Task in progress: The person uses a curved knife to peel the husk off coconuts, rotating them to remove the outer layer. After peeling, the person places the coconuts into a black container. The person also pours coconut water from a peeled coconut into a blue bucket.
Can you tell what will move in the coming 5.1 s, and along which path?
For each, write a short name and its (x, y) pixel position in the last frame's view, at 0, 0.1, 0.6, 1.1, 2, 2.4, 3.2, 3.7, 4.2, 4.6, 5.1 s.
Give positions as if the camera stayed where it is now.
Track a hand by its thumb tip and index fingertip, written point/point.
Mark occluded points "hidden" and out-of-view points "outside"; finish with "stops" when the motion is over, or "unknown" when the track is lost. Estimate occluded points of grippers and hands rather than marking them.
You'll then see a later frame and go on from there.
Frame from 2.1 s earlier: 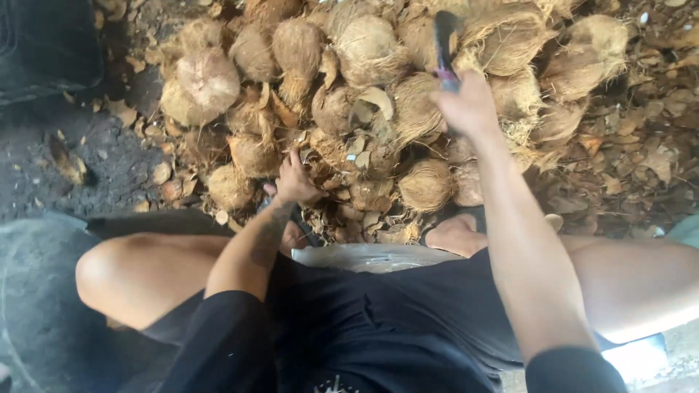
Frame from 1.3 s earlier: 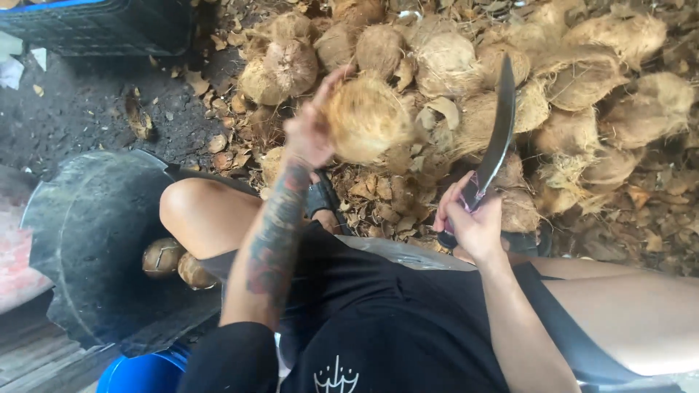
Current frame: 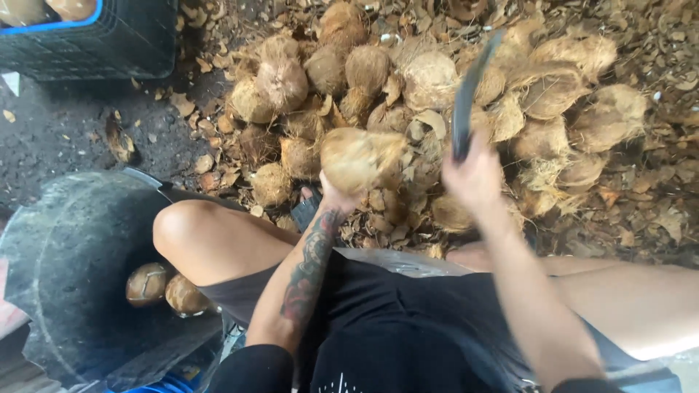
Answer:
curved knife: (464, 100) (468, 62) (482, 91) (482, 91) (482, 91) (482, 91) (530, 110) (390, 216) (392, 215) (392, 214) (379, 203)
coconut: (358, 159) (355, 162) (381, 175) (396, 181) (384, 183) (373, 163) (360, 158) (362, 179) (365, 187) (365, 182) (362, 176)
strip of coconut husk: hidden hidden hidden (435, 185) (671, 107) hidden hidden hidden hidden hidden hidden
left hand: (325, 141)/(348, 140) (320, 142)/(346, 140) (362, 149)/(382, 161) (385, 147)/(406, 163) (363, 174)/(397, 149) (345, 133)/(382, 137) (330, 134)/(367, 139) (343, 149)/(365, 154) (352, 151)/(371, 162) (354, 157)/(374, 161) (348, 143)/(375, 151)
right hand: (443, 149)/(457, 143) (457, 117)/(484, 101) (437, 123)/(443, 110) (494, 131)/(467, 172) outside (561, 147)/(571, 152) (467, 144)/(467, 144) (402, 259)/(402, 259) (403, 252)/(405, 256) (408, 257)/(413, 264) (394, 260)/(396, 249)

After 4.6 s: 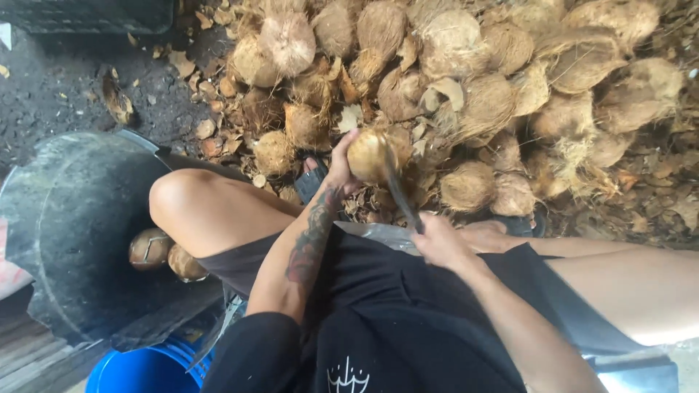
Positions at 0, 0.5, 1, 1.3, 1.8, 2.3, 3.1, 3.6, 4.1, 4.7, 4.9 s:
curved knife: (399, 191) (386, 179) (402, 195) (493, 299) (520, 317) (521, 309) (416, 196) (421, 190) (464, 272) (539, 286) (416, 198)
left hand: (362, 129)/(382, 134) (355, 113)/(384, 123) (361, 129)/(376, 134) (354, 124)/(376, 129) (348, 119)/(374, 123) (354, 122)/(379, 129) (358, 126)/(376, 128) (354, 126)/(377, 128) (353, 128)/(375, 129) (353, 121)/(373, 126) (350, 119)/(373, 117)
right hand: (412, 236)/(417, 243) (399, 239)/(401, 228) (414, 245)/(419, 244) (417, 260)/(428, 283) (432, 253)/(437, 283) (423, 256)/(433, 260) (420, 250)/(426, 247) (417, 222)/(419, 225) (415, 230)/(416, 231) (443, 234)/(444, 239) (408, 220)/(413, 237)

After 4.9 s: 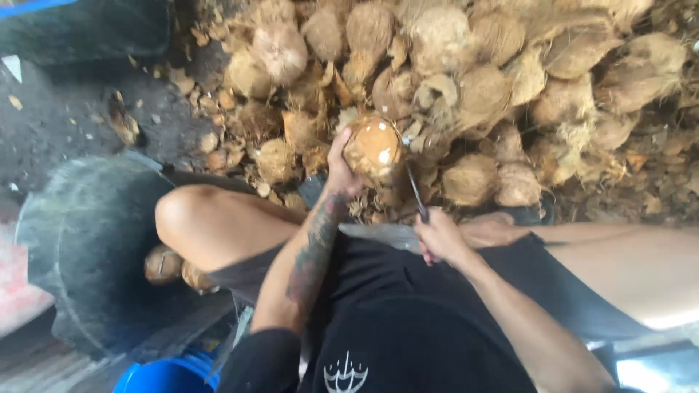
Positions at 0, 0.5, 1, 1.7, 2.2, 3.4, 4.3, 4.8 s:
curved knife: (417, 196) (426, 206) (414, 206) (449, 169) (433, 192) (446, 171) (429, 205) (420, 207)
coconut: (372, 147) (372, 150) (367, 156) (377, 152) (370, 154) (358, 144) (366, 153) (364, 153)
left hand: (346, 122)/(369, 119) (354, 131)/(368, 128) (357, 124)/(371, 133) (360, 139)/(373, 134) (346, 135)/(368, 127) (334, 128)/(359, 127) (338, 134)/(364, 134) (345, 132)/(368, 133)
right hand: (410, 219)/(417, 235) (422, 228)/(420, 232) (416, 223)/(420, 231) (432, 207)/(440, 225) (426, 225)/(433, 237) (436, 211)/(442, 238) (425, 230)/(431, 243) (421, 232)/(421, 233)

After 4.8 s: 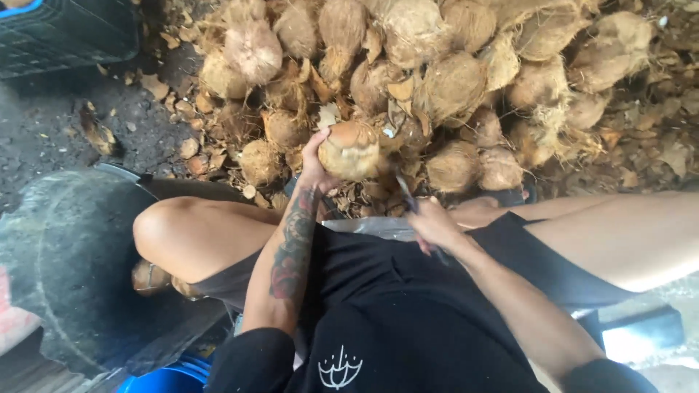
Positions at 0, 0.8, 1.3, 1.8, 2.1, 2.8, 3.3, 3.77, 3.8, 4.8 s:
curved knife: (408, 199) (482, 151) (469, 148) (435, 155) (599, 165) (393, 181) (447, 173) (426, 186) (428, 182) (418, 192)
coconut: (349, 150) (353, 152) (349, 153) (356, 143) (363, 139) (358, 151) (357, 144) (351, 148) (349, 149) (345, 143)
left hand: (328, 130)/(351, 129) (329, 129)/(351, 125) (322, 126)/(346, 122) (324, 124)/(349, 118) (342, 120)/(370, 115) (351, 130)/(360, 124) (338, 131)/(359, 116) (330, 128)/(357, 130) (327, 130)/(350, 129) (313, 128)/(333, 120)
right hand: (411, 224)/(412, 225) (428, 219)/(432, 238) (419, 208)/(428, 206) (411, 214)/(413, 208) (451, 239)/(471, 240) (414, 208)/(419, 231) (424, 262)/(434, 250) (422, 226)/(423, 224) (423, 223)/(425, 229) (411, 218)/(417, 233)

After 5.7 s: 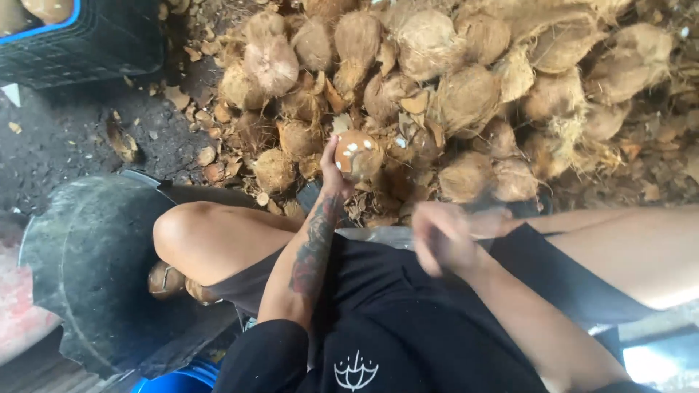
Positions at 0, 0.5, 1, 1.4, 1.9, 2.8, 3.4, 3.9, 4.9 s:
curved knife: (470, 229) (469, 233) (484, 241) (464, 148) (435, 180) (430, 206) (427, 206) (422, 189) (424, 196)
left hand: (336, 131)/(355, 133) (344, 132)/(358, 133) (326, 122)/(348, 121) (324, 128)/(362, 121) (349, 126)/(368, 133) (353, 131)/(363, 134) (354, 138)/(366, 136) (331, 125)/(352, 121) (346, 127)/(367, 129)
right hand: (413, 214)/(412, 215) (409, 216)/(415, 222) (415, 235)/(418, 228) (438, 201)/(439, 207) (428, 220)/(431, 233) (417, 222)/(418, 234) (427, 222)/(428, 237) (425, 205)/(434, 226) (417, 216)/(420, 229)

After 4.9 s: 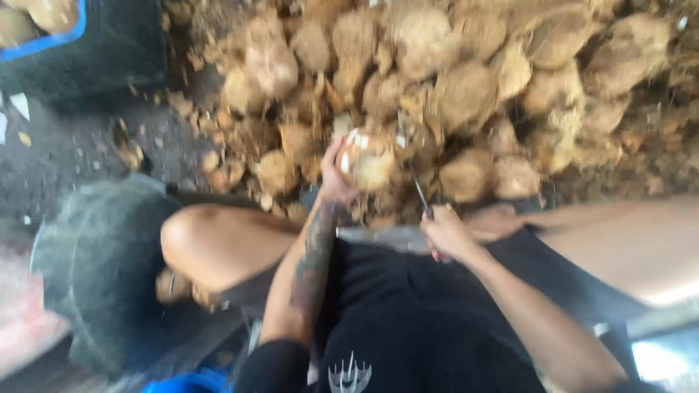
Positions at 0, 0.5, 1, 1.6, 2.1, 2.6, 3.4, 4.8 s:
curved knife: (424, 200) (427, 206) (427, 206) (427, 189) (414, 206) (418, 201) (521, 241) (437, 163)
coconut: (367, 159) (369, 168) (366, 158) (363, 169) (355, 174) (359, 167) (361, 156) (362, 151)
right hand: (418, 220)/(421, 233) (422, 224)/(427, 236) (417, 227)/(423, 239) (423, 222)/(427, 234) (419, 229)/(422, 236) (419, 221)/(429, 237) (431, 232)/(429, 238) (429, 218)/(430, 221)

